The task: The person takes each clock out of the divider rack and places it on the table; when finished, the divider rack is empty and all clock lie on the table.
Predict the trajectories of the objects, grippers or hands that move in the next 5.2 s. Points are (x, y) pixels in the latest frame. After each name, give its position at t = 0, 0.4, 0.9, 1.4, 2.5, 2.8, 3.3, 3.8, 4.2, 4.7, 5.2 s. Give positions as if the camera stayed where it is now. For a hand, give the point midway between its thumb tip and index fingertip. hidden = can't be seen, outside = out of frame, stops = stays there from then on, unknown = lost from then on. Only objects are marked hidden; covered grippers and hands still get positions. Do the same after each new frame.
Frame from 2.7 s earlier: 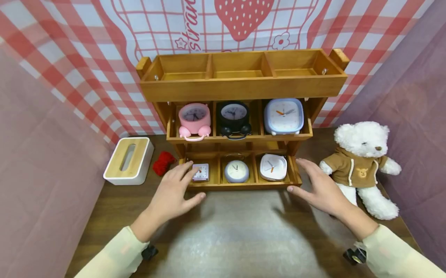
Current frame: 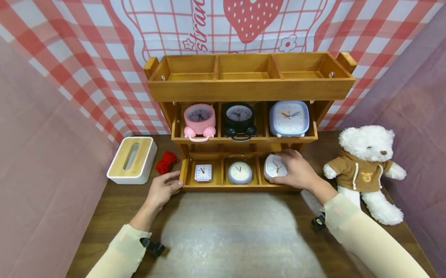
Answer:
white rounded-square alarm clock: (276, 167) (283, 168) (297, 183) (306, 208) (304, 217) stops
right hand: (273, 168) (280, 168) (292, 182) (301, 206) (300, 216) (299, 216) (276, 190) (247, 175) (239, 170) (235, 168) (235, 170)

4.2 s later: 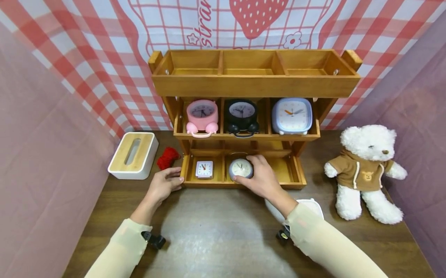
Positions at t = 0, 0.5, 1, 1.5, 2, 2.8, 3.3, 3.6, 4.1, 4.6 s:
round gray clock with gold handle: (241, 169) (240, 169) (239, 169) (242, 166) (249, 175) (250, 179) (253, 180) (257, 183) (261, 211) (257, 213)
right hand: (240, 167) (237, 165) (236, 168) (239, 163) (245, 171) (248, 179) (251, 179) (255, 184) (258, 212) (255, 215)

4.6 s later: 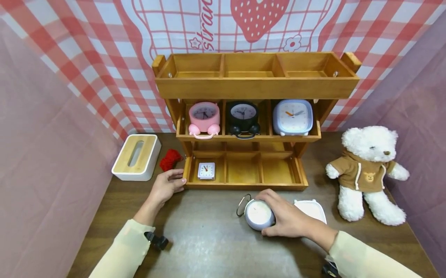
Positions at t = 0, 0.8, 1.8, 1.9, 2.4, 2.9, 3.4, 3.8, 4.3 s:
small square lavender clock: (206, 171) (206, 171) (206, 171) (206, 171) (206, 171) (204, 171) (205, 172) (207, 168) (209, 183)
right hand: (257, 215) (259, 212) (219, 171) (215, 170) (207, 168) (204, 173) (205, 173) (206, 170) (207, 184)

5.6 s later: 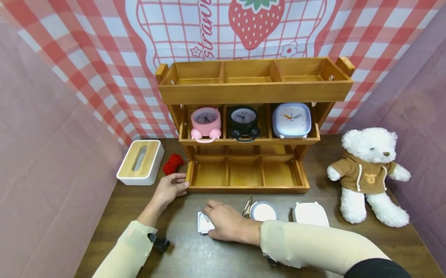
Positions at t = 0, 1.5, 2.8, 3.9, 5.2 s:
light blue rounded-square alarm clock: (291, 120) (291, 120) (291, 120) (297, 117) (244, 200)
right hand: (206, 222) (260, 169) (294, 127) (298, 119) (249, 202)

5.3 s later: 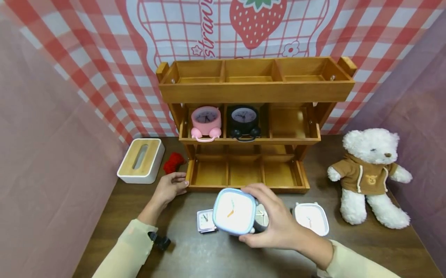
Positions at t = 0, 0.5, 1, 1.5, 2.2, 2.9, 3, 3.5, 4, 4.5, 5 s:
light blue rounded-square alarm clock: (234, 212) (214, 244) (210, 252) stops
right hand: (240, 212) (220, 242) (215, 251) (212, 252) (214, 247) (239, 173) (243, 159) (249, 125) (243, 120) (241, 117) (245, 118)

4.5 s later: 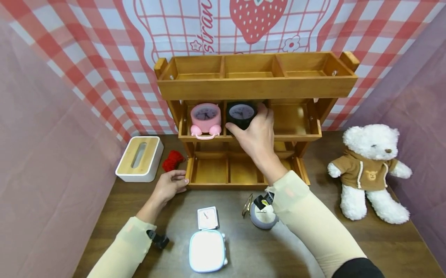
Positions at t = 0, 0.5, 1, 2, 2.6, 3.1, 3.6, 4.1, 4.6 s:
black twin-bell alarm clock: (242, 116) (245, 117) (250, 121) (266, 172) (266, 222) (260, 248) (258, 250) stops
right hand: (241, 114) (245, 115) (252, 121) (274, 175) (273, 223) (266, 248) (264, 250) stops

